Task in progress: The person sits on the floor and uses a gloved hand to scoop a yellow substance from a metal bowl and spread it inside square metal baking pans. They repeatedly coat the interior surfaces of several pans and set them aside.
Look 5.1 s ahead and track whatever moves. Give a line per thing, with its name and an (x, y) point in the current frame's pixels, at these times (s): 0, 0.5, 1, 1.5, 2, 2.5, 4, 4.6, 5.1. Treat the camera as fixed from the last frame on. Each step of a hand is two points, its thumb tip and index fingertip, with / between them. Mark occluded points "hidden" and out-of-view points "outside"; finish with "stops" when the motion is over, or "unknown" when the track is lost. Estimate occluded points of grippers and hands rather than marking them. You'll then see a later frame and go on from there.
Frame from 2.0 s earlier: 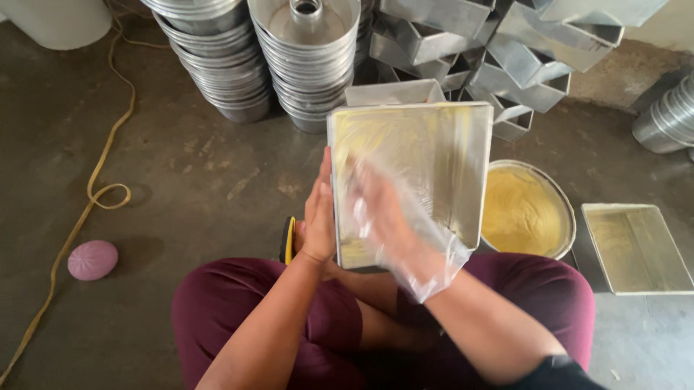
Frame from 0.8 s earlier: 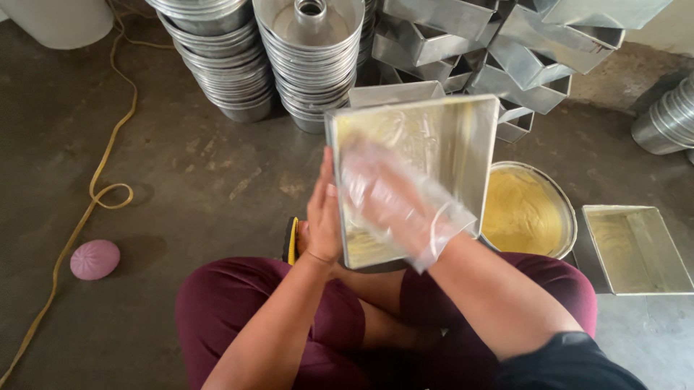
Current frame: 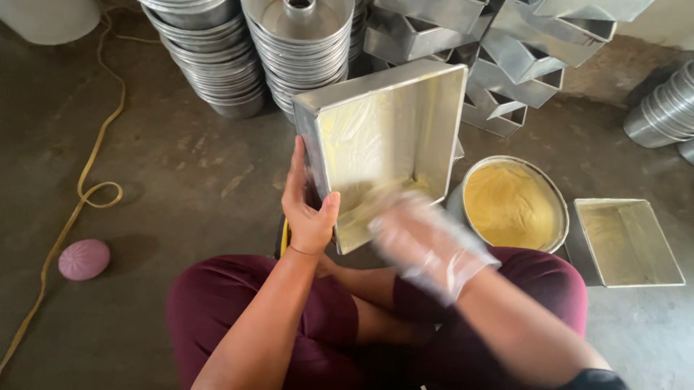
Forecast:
square metal baking pan: (382, 152) (381, 157) (382, 175) (401, 189) (394, 184) (399, 180) (406, 204) (396, 186) (404, 192)
yellow greasy wiping wad: (382, 197) (411, 174) (413, 183) (372, 138) (416, 136) (357, 235) (367, 156) (409, 145) (347, 142)
left hand: (337, 190)/(297, 141) (337, 187)/(298, 133) (331, 187)/(305, 138) (343, 190)/(329, 148) (340, 190)/(320, 145) (344, 187)/(322, 150) (344, 189)/(338, 157) (335, 185)/(323, 148) (336, 190)/(329, 154)
right hand: (371, 220)/(364, 210) (401, 205)/(396, 194) (413, 209)/(405, 200) (389, 184)/(381, 172) (416, 163)/(410, 149) (379, 250)/(369, 234) (385, 158)/(375, 148) (418, 167)/(412, 151) (352, 149)/(345, 137)

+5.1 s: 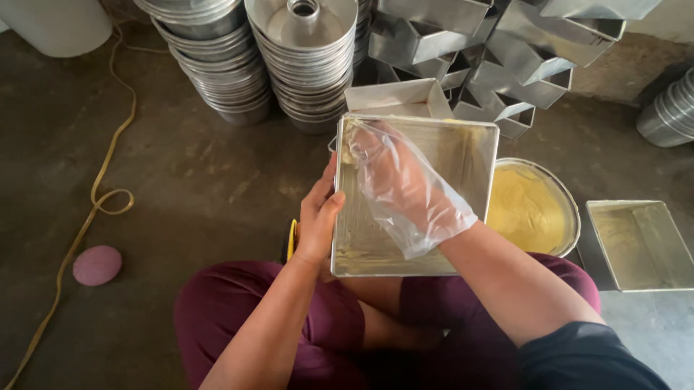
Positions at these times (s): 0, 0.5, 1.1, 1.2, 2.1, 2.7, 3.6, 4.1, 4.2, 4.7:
square metal baking pan: (412, 195) (395, 183) (372, 177) (375, 177) (406, 174) (504, 173) (626, 197) (688, 223) (688, 229) outside
yellow greasy wiping wad: (354, 146) (341, 241) (397, 187) (415, 144) (525, 124) (574, 175) (680, 213) outside outside outside
left hand: (343, 194)/(335, 158) (327, 192)/(313, 150) (329, 189)/(302, 143) (332, 191)/(307, 144) (348, 188)/(327, 152) (439, 179)/(418, 151) (573, 189)/(541, 175) (646, 230)/(617, 208) (647, 237)/(621, 217) (673, 257)/(654, 222)
right hand: (359, 153)/(351, 141) (347, 247)/(347, 247) (410, 198)/(405, 197) (424, 169)/(417, 166) (556, 118)/(534, 112) (588, 177)/(576, 177) (680, 217)/(667, 216) outside outside outside

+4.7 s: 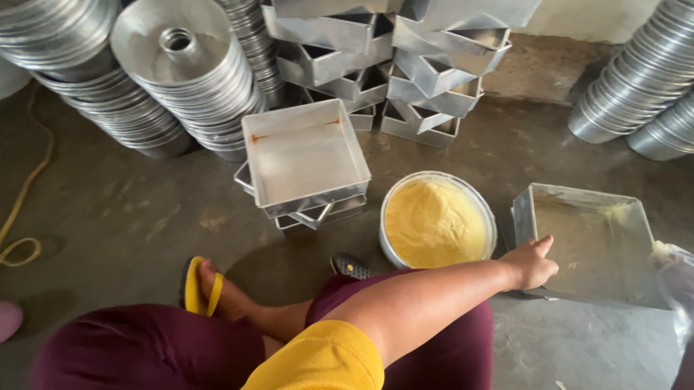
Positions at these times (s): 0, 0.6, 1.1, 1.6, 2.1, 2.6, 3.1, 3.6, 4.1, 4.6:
square metal baking pan: (588, 244) (595, 254) (599, 256) (569, 255) stops
square metal baking pan with rusty corners: (306, 155) (306, 155) (306, 155) (306, 155) (306, 155) (307, 155) (309, 171) (268, 170) (252, 166) (225, 162)
yellow greasy wiping wad: (661, 256) (667, 268) outside (538, 167) (347, 120) (314, 142) hidden hidden hidden hidden
left hand: (564, 266)/(552, 229) (576, 267)/(573, 229) (556, 264)/(567, 232) (420, 197)/(432, 171) (249, 162)/(190, 135) (254, 177)/(227, 153) (242, 205)/(229, 175) (198, 226)/(199, 197) (185, 225)/(184, 194) (158, 225)/(149, 193)
right hand: (631, 262)/(627, 261) (642, 271)/(639, 270) (653, 272)/(652, 271) (551, 158)/(544, 148) (349, 123)/(346, 112) (315, 138)/(318, 130) unknown

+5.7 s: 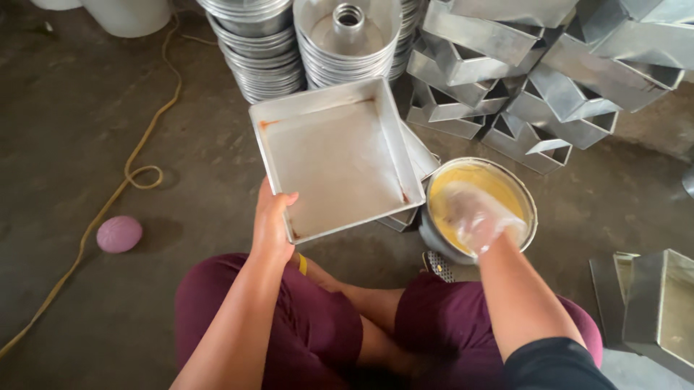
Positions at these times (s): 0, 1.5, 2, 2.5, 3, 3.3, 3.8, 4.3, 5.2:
square metal baking pan with rusty corners: (336, 159) (410, 239) (394, 237) (383, 241) (382, 224) (386, 223) (368, 206) (376, 217) (381, 207)
yellow greasy wiping wad: hidden (371, 184) (366, 177) (354, 193) (396, 176) (364, 183) (359, 216) (396, 175) (323, 179)
left hand: (291, 198)/(288, 168) (345, 255)/(338, 201) (332, 259)/(321, 198) (325, 263)/(312, 192) (331, 251)/(312, 184) (338, 246)/(315, 185) (324, 232)/(300, 180) (324, 235)/(302, 180) (296, 206)/(306, 176)

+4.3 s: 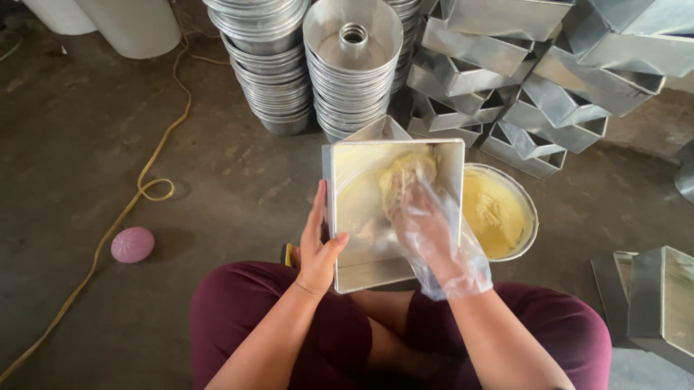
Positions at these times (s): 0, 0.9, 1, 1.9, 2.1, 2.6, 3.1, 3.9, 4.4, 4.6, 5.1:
square metal baking pan with rusty corners: (394, 213) (397, 205) (399, 206) (415, 228) (401, 213) (405, 213) (414, 219) (422, 222) (423, 224) (422, 223) (414, 215)
yellow greasy wiping wad: (408, 177) (340, 182) (340, 170) (366, 176) (348, 195) (353, 192) (361, 195) (374, 167) (374, 175) (367, 173) (444, 166)
left hand: (345, 233)/(320, 183) (316, 207)/(323, 180) (319, 205)/(324, 182) (337, 216)/(338, 186) (331, 211)/(330, 182) (334, 211)/(334, 183) (340, 210)/(342, 184) (343, 222)/(348, 185) (356, 230)/(350, 186) (355, 236)/(347, 186) (364, 238)/(344, 183)
right hand: (395, 204)/(398, 185) (343, 206)/(336, 192) (339, 193)/(336, 171) (351, 210)/(351, 189) (349, 213)/(344, 191) (353, 214)/(345, 194) (367, 207)/(356, 190) (383, 174)/(378, 160) (381, 190)/(383, 166) (377, 181)/(370, 164) (455, 171)/(450, 160)

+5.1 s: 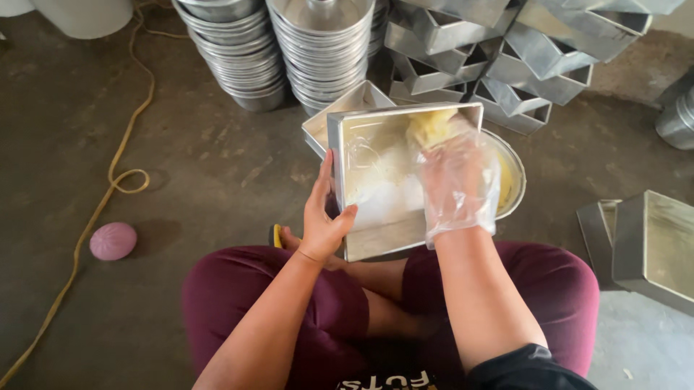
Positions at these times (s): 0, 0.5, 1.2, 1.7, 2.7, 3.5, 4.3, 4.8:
square metal baking pan with rusty corners: (404, 181) (404, 180) (372, 154) (373, 172) (360, 158) (363, 157) (379, 159) (394, 175)
yellow greasy wiping wad: (432, 128) (440, 143) (406, 130) (376, 126) (354, 214) (395, 188) (356, 208) (334, 190)
left hand: (355, 209)/(330, 154) (364, 214)/(343, 155) (327, 188)/(302, 149) (337, 198)/(308, 153) (333, 202)/(291, 158) (334, 194)/(295, 154) (326, 187)/(303, 150) (309, 185)/(312, 153)
right hand: (443, 132)/(437, 121) (444, 140)/(439, 127) (421, 131)/(417, 119) (381, 127)/(383, 103) (358, 225)/(350, 224) (389, 198)/(388, 199) (368, 218)/(368, 216) (348, 197)/(338, 182)

